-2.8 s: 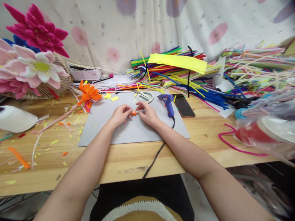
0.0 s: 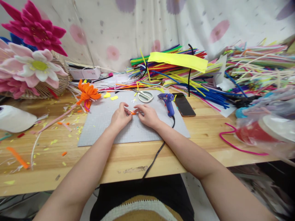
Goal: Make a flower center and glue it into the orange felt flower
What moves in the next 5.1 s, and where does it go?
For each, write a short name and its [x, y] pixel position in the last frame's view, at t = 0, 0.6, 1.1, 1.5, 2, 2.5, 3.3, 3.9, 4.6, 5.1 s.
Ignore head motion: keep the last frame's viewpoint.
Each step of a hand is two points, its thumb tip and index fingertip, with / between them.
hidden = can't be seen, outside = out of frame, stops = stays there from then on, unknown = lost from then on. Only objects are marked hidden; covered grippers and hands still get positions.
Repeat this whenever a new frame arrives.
left hand: [131, 115]/[129, 107] [128, 116]/[133, 103] [136, 113]/[133, 102] [128, 113]/[128, 102] [129, 112]/[131, 103] [129, 110]/[130, 102] [129, 114]/[131, 105] [129, 114]/[131, 105] [129, 112]/[131, 103] [129, 111]/[130, 102]

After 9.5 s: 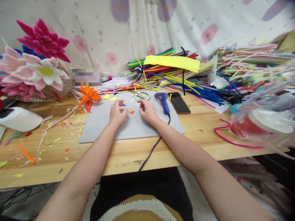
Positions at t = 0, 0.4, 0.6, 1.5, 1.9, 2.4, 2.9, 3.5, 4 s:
thin white stamen: hidden hidden [135, 101] [127, 105] [128, 106] [124, 108] [131, 109] stops
left hand: [124, 110]/[124, 102] [131, 104]/[132, 99] [133, 104]/[136, 101] [128, 105]/[124, 104] [125, 103]/[120, 103] [121, 106]/[121, 103] [131, 108]/[129, 106] stops
right hand: [142, 110]/[137, 103] [143, 107]/[141, 102] [143, 107]/[141, 102] [135, 108]/[137, 102] [135, 109]/[137, 102] [136, 112]/[133, 104] [135, 112]/[132, 102] stops

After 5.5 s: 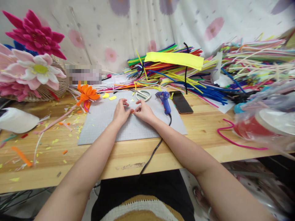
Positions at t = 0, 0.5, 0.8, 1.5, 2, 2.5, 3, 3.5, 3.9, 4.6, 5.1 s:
left hand: [133, 110]/[128, 102] [132, 109]/[127, 102] [132, 108]/[128, 102] [127, 111]/[129, 109] [127, 112]/[130, 109] [126, 107]/[121, 99] [128, 106]/[122, 99] [132, 109]/[124, 100] stops

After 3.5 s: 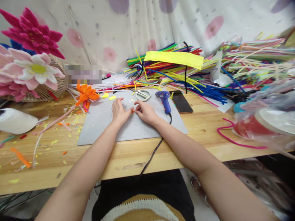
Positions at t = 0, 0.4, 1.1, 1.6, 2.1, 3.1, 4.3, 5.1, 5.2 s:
thin white stamen: hidden hidden hidden hidden hidden [135, 101] [135, 109] stops
left hand: [132, 109]/[124, 99] [132, 110]/[124, 99] [131, 108]/[125, 100] [131, 109]/[124, 100] [119, 104]/[115, 98] [116, 106]/[113, 99] [129, 108]/[122, 99] [132, 110]/[123, 100] [132, 110]/[123, 100]
right hand: [137, 112]/[134, 106] [137, 112]/[133, 106] [140, 112]/[132, 106] [140, 112]/[133, 107] [144, 105]/[142, 100] [138, 101]/[133, 94] [138, 109]/[133, 103] [138, 108]/[133, 102] [138, 107]/[134, 101]

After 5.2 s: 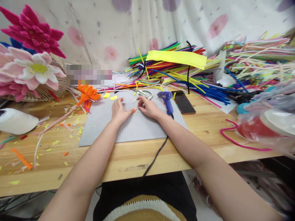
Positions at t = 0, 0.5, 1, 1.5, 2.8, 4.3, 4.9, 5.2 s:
thin white stamen: hidden hidden [137, 102] [140, 101] [137, 106] [136, 109] [136, 109] hidden
left hand: [134, 110]/[124, 100] [130, 105]/[122, 99] [122, 103]/[117, 99] [122, 104]/[118, 99] [127, 107]/[129, 97] [127, 112]/[134, 99] [127, 112]/[133, 99] [125, 111]/[131, 99]
right hand: [140, 108]/[136, 101] [145, 103]/[143, 96] [139, 101]/[135, 96] [142, 102]/[142, 96] [138, 106]/[136, 100] [138, 106]/[134, 101] [140, 107]/[133, 102] [142, 106]/[135, 100]

